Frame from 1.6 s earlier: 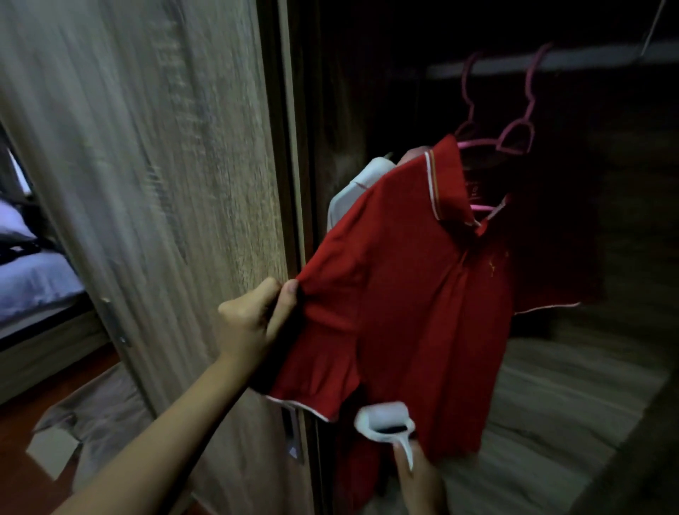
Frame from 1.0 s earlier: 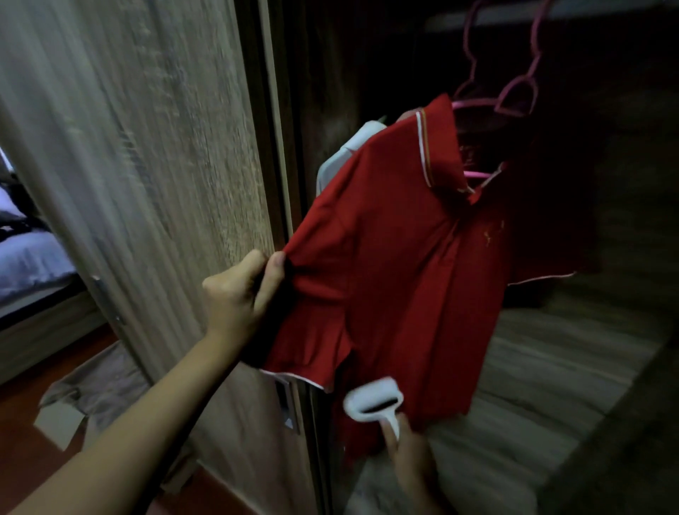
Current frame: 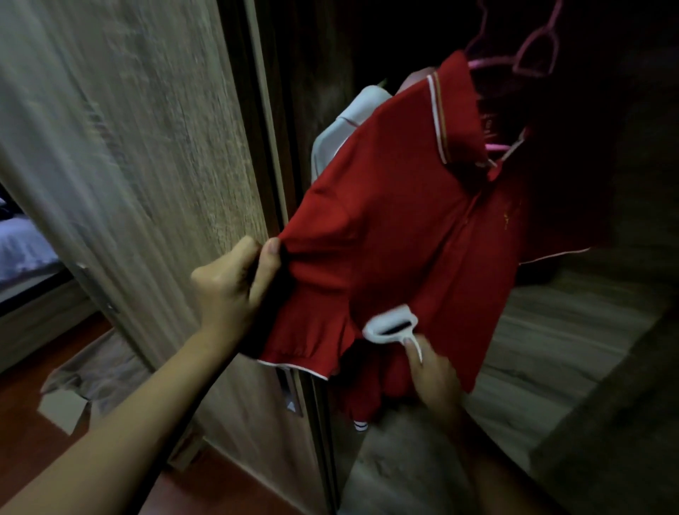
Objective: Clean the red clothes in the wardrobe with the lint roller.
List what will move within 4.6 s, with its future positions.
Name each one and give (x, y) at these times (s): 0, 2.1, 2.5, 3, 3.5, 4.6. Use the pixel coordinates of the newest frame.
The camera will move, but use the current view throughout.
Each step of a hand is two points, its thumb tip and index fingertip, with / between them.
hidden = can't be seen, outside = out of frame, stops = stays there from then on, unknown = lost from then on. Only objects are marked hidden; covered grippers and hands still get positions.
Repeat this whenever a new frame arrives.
white lint roller: (392, 327) (422, 328) (431, 303) (447, 217) (406, 271) (325, 291)
red polo shirt with white trim: (414, 239) (393, 242) (401, 243) (398, 247) (404, 232) (405, 251)
right hand: (410, 334)/(411, 337) (461, 312)/(456, 316) (445, 338)/(441, 342) (464, 255)/(451, 263) (425, 294)/(417, 298) (340, 343)/(340, 340)

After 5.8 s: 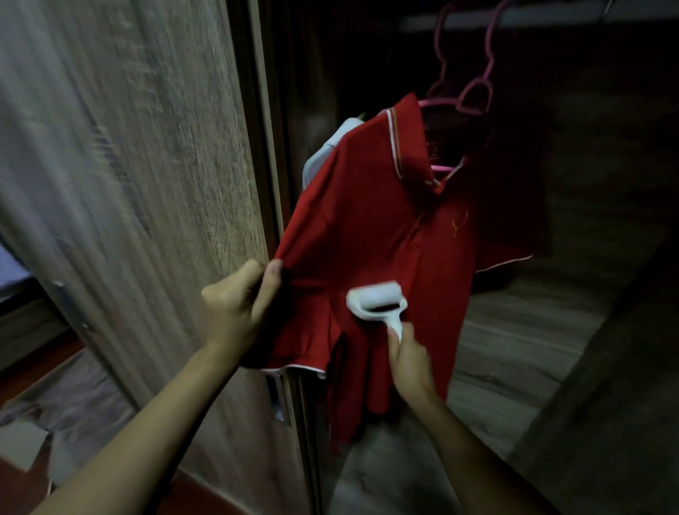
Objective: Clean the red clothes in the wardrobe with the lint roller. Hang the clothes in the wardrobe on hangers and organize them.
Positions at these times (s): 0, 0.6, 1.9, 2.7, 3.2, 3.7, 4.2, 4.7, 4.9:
white lint roller: (379, 304) (484, 336) hidden hidden hidden hidden hidden hidden hidden
red polo shirt with white trim: (382, 260) (476, 297) hidden hidden hidden (561, 114) stops
left hand: (272, 260)/(256, 297) (415, 359)/(388, 371) unknown
right hand: (390, 332)/(397, 335) (493, 369)/(497, 373) unknown

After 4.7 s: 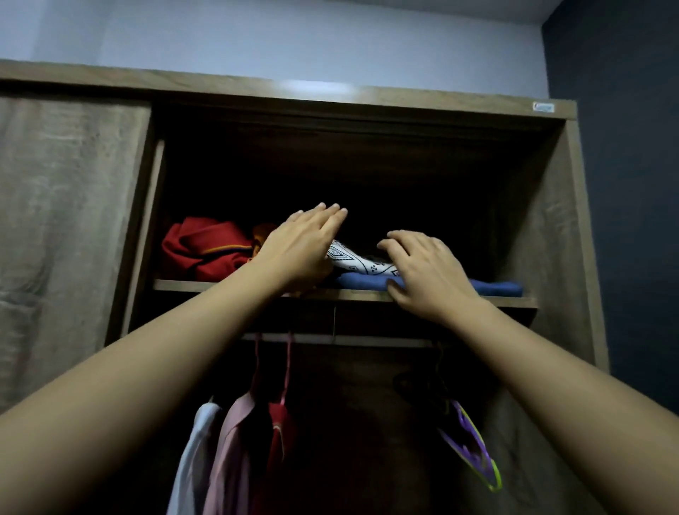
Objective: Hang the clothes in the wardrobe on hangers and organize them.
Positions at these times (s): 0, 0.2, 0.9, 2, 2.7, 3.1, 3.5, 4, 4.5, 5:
folded black-and-white patterned garment: (352, 260) (356, 262) (365, 241) (427, 262) (429, 267) (425, 268) (443, 265) stops
orange t-shirt: (260, 239) (260, 239) (260, 239) (260, 239) (260, 239) (260, 239) (309, 273) (310, 233) (315, 178) (252, 368)
left hand: (335, 254)/(346, 204) (344, 258)/(358, 212) (329, 222)/(342, 209) (390, 268)/(416, 240) (371, 290)/(405, 256) (405, 251)/(393, 241) (319, 282)/(319, 233) (320, 198)/(319, 176) (319, 159)/(320, 140) (255, 383)/(266, 335)
right hand: (390, 281)/(383, 242) (379, 274)/(372, 235) (371, 271)/(371, 234) (490, 259)/(464, 243) (483, 274)/(454, 249) (444, 264)/(447, 255) (379, 261)/(384, 250) (381, 265)/(385, 260) (392, 265)/(392, 232) (293, 397)/(309, 300)

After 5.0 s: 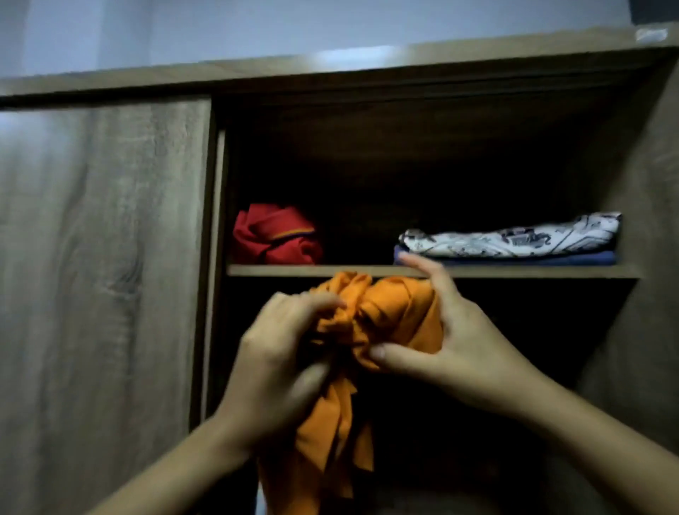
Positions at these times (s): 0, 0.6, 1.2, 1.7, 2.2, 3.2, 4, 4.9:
orange t-shirt: (350, 350) outside outside outside outside outside outside outside
left hand: (339, 365)/(347, 317) outside (261, 463)/(262, 458) outside (243, 502)/(257, 503) (232, 430)/(217, 465) (297, 455)/(305, 458) (559, 396)/(558, 419)
right hand: (383, 380)/(386, 280) outside/(385, 496) outside outside (338, 482)/(311, 489) outside outside (658, 503)/(607, 445)

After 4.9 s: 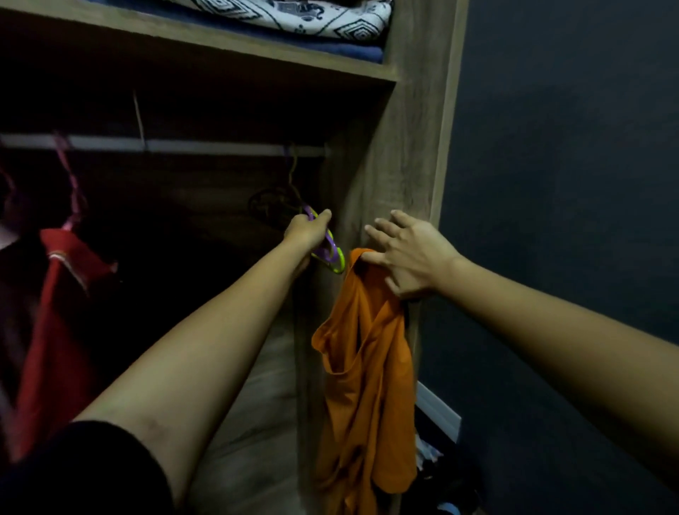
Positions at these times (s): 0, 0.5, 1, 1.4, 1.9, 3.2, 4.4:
orange t-shirt: (366, 382) (359, 391) (350, 417) (317, 462) outside outside outside
purple plastic hanger: (321, 236) (319, 215) (66, 268) hidden hidden hidden hidden
left hand: (327, 214)/(325, 235) (329, 194)/(313, 204) (153, 304)/(166, 283) outside outside outside outside
right hand: (376, 274)/(353, 243) (373, 272)/(350, 241) (359, 282)/(338, 254) (336, 341)/(313, 286) (332, 354)/(301, 276) outside/(140, 459) (310, 374)/(292, 374)

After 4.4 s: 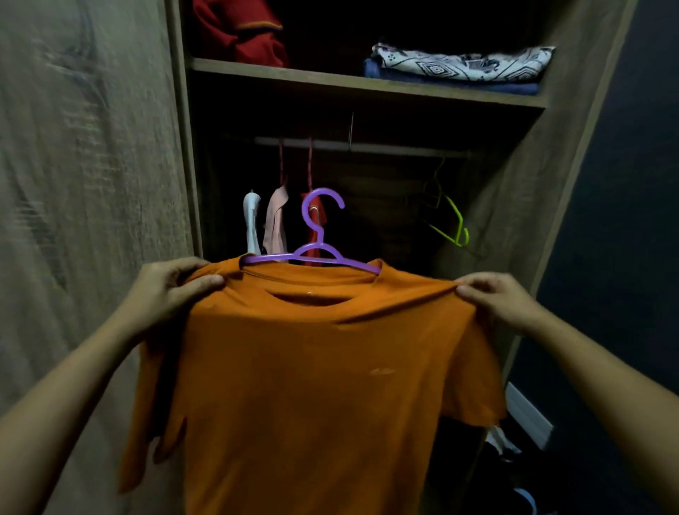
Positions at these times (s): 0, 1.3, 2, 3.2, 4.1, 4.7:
orange t-shirt: (318, 388) (364, 394) (344, 379) (390, 331) (379, 276) (373, 234)
purple plastic hanger: (316, 260) (380, 260) (385, 241) (413, 219) (369, 180) (377, 178)
left hand: (229, 278)/(231, 270) (205, 252)/(215, 278) (222, 284)/(231, 301) (355, 212)/(330, 202) (324, 220)/(316, 191) (328, 71)/(324, 43)
right hand: (460, 288)/(449, 286) (454, 261)/(441, 273) (463, 256)/(448, 261) (387, 230)/(397, 236) (365, 200)/(358, 195) (363, 113)/(367, 88)

